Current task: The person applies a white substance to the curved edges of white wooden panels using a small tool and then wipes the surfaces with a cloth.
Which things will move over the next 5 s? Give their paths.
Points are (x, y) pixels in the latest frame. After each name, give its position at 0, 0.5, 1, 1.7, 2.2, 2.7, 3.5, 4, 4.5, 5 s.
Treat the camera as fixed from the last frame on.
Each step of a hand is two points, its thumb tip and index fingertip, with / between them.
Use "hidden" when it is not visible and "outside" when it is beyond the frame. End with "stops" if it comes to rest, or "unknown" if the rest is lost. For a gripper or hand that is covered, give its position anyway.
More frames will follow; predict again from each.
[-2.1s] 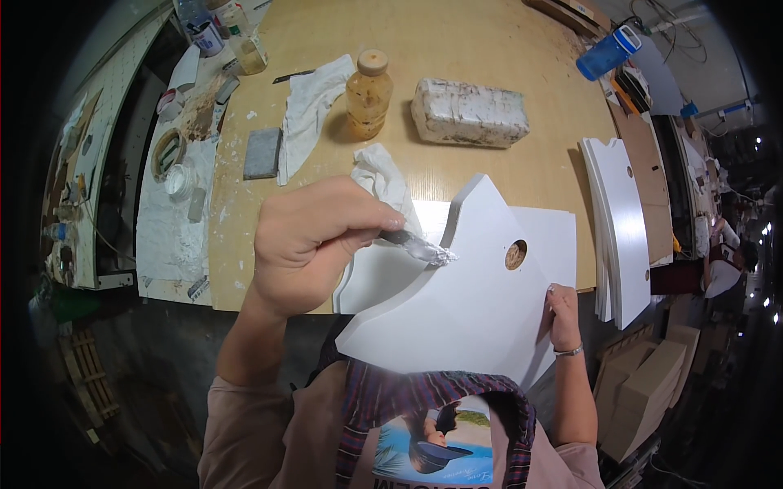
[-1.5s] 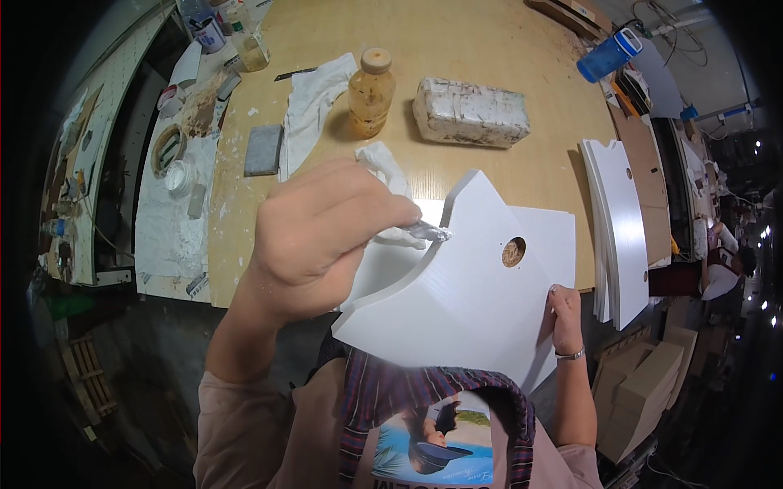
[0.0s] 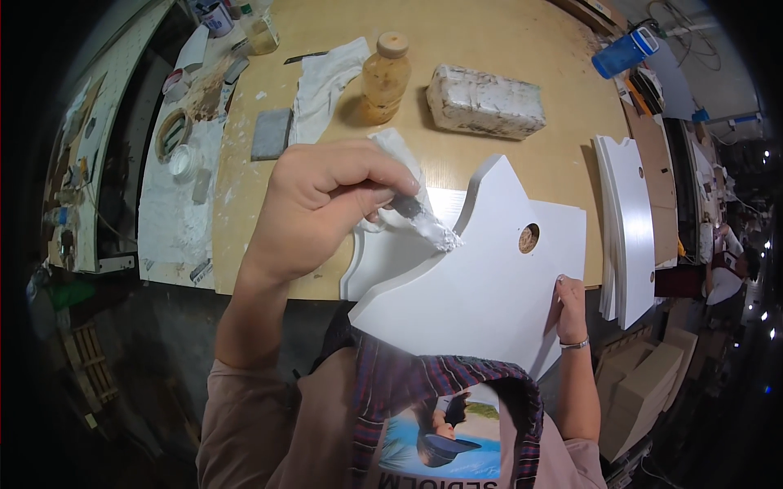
small putty-coated blade: (425, 221) (432, 212) (377, 207) (192, 242) stops
white curved panel with round holes: (475, 285) (476, 284) (462, 282) (509, 272) (493, 289) (493, 285) (485, 282) (493, 280) (502, 293) (644, 239)
crumpled white wiping cloth: (399, 167) (399, 167) (399, 167) (399, 167) (398, 153) (452, 217) (555, 242) (620, 261) (530, 201) (472, 261)
left hand: (377, 191)/(403, 185) (379, 195)/(408, 192) (333, 201)/(357, 191) (194, 239)/(186, 233) (394, 171)/(409, 149) (349, 216)/(376, 229) (468, 214)/(479, 203) (490, 213)/(518, 176) (453, 156)/(460, 140) (425, 244)/(431, 228)
right hand: (560, 277)/(565, 301) (559, 277)/(565, 300) (555, 272)/(562, 292) (571, 278)/(571, 288) (576, 287)/(579, 313) (572, 295)/(571, 318) (576, 303)/(572, 324) (576, 304)/(567, 322) (587, 307)/(576, 323) (686, 239)/(682, 247)

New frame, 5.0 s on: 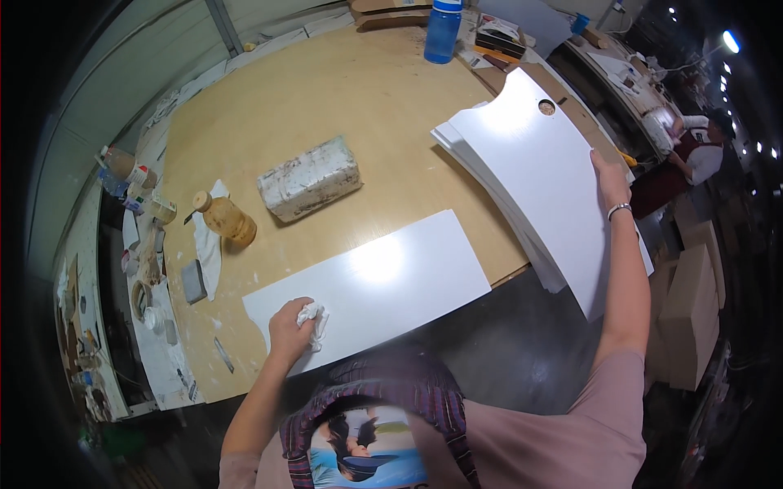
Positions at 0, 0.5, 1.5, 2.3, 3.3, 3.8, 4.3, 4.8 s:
white curved panel with round holes: (559, 183) (532, 183) (526, 162) (528, 181) stops
plain white curved panel: (377, 285) (377, 285) (377, 285) (377, 285) (377, 285) (357, 307) (368, 309) (378, 295)
crumpled white wiping cloth: (312, 323) (314, 319) (312, 315) (414, 236) (304, 338) (250, 360) (261, 385) (204, 362)
left hand: (311, 319)/(310, 304) (315, 319)/(311, 305) (317, 322)/(310, 306) (421, 284)/(428, 252) (291, 358)/(300, 341) (285, 369)/(265, 359) (282, 381)/(280, 376) (226, 363)/(213, 349)
right hand: (591, 152)/(600, 161) (558, 152)/(565, 158) (440, 128)/(446, 126) (459, 257)/(464, 240) (408, 337)/(378, 303) (396, 335)/(382, 304) (362, 295)/(369, 266) (386, 253)/(408, 264)

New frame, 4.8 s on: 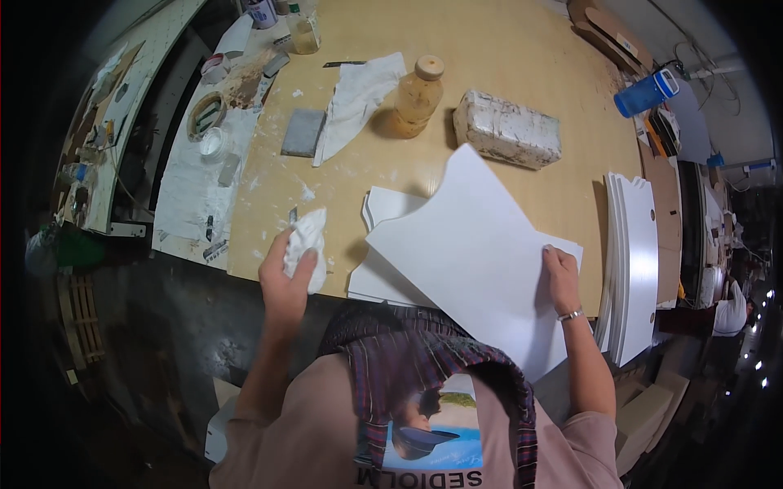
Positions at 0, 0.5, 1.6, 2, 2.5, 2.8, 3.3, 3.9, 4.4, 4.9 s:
plain white curved panel: (483, 267) (494, 286) (495, 293) (495, 294) (489, 290) (472, 290) (468, 290) (480, 274) (461, 265) (463, 265)
crumpled white wiping cloth: (306, 244) (339, 171) (500, 242) (453, 232) (362, 175) stops
flat steel snap-off blade: (292, 218) (292, 218) (292, 218) (292, 218) (292, 218) (292, 218) (292, 218) (292, 218) (293, 221) (378, 225)
left hand: (326, 256)/(315, 231) (348, 157)/(357, 124) (504, 262)/(495, 247) (469, 227)/(461, 221) (398, 247)/(401, 224) (408, 267)/(401, 253) (406, 263)/(399, 253) (303, 193)/(303, 192) (295, 228)/(288, 222) (371, 229)/(378, 224)
right hand: (545, 248)/(549, 268) (580, 300)/(579, 324) (587, 316)/(582, 338) (584, 309)/(577, 332) (575, 299)/(560, 306) (565, 288)/(566, 313) (565, 291)/(568, 318) (548, 248)/(559, 272) (495, 221)/(510, 239) (489, 224)/(504, 237)

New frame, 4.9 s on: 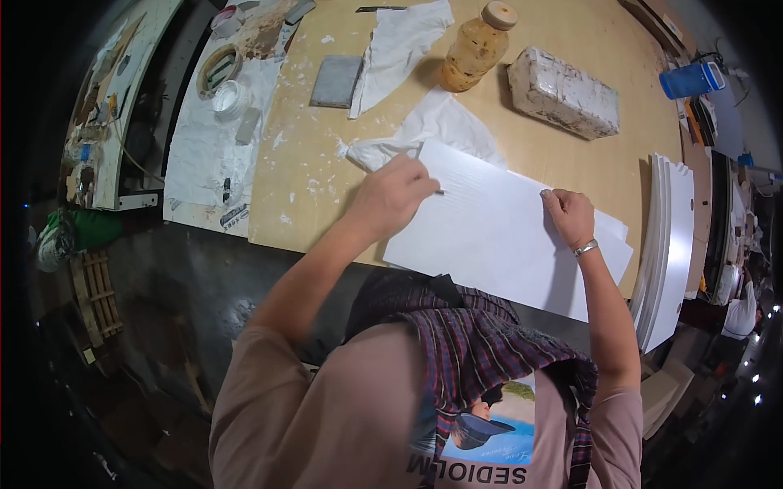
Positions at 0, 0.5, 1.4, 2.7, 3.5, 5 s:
plain white curved panel: (508, 232) (509, 233) (533, 237) (541, 278) (543, 290) (578, 277)
flat steel snap-off blade: (433, 189) (416, 228) (331, 194) stops
left hand: (420, 192)/(429, 187) (403, 224)/(417, 223) (451, 210)/(446, 179) (528, 191)/(527, 220) (543, 261)/(554, 210) (239, 196)/(232, 194)
right hand: (543, 192)/(554, 207) (545, 193)/(554, 205) (614, 217)/(619, 243) (634, 291)/(624, 313) (632, 285)/(626, 309) (620, 284)/(611, 279)

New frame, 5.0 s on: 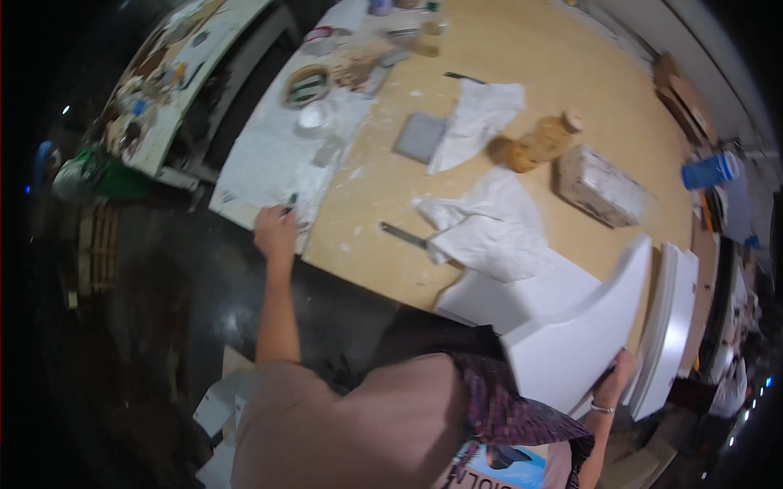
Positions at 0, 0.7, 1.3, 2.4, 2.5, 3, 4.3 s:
small putty-coated blade: (290, 203) (589, 272) (657, 322) (665, 314) (659, 316) (652, 314) (696, 309)
plain white curved panel: (585, 342) (549, 357) (552, 363) (547, 360) (547, 360) (547, 360) (553, 354)
left hand: (291, 214)/(284, 210) (499, 255)/(512, 226) (579, 294)/(601, 282) (577, 287)/(578, 282) (574, 290)/(574, 288) (568, 291)/(571, 291) (583, 255)/(572, 264)
right hand: (621, 349)/(613, 345) (623, 357)/(610, 373) (624, 361)/(610, 375) (624, 362)/(610, 380) (624, 361)/(610, 380) (625, 362)/(610, 379) (630, 367)/(616, 386)

